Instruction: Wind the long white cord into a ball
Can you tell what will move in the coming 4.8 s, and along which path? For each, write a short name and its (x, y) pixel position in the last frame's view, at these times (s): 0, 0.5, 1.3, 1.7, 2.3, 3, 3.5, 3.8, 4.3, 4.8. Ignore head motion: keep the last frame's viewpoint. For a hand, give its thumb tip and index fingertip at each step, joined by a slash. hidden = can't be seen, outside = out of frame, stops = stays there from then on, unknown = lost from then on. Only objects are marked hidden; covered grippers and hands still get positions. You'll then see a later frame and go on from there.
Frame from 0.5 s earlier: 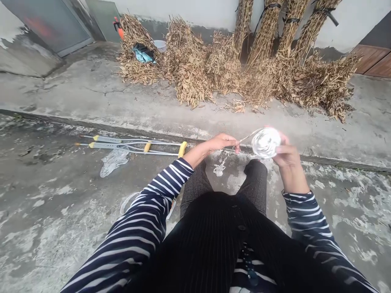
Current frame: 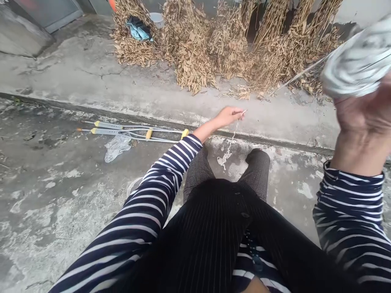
ball of white cord with loose tail: (359, 62) (346, 76) (260, 148) (258, 148) (252, 149) (295, 106) outside outside (331, 72) (270, 106)
left hand: (244, 115)/(244, 119) (243, 113)/(243, 118) (251, 128)/(247, 137) (243, 137)/(244, 138) (244, 143)/(246, 145) (234, 138)/(234, 140) unknown

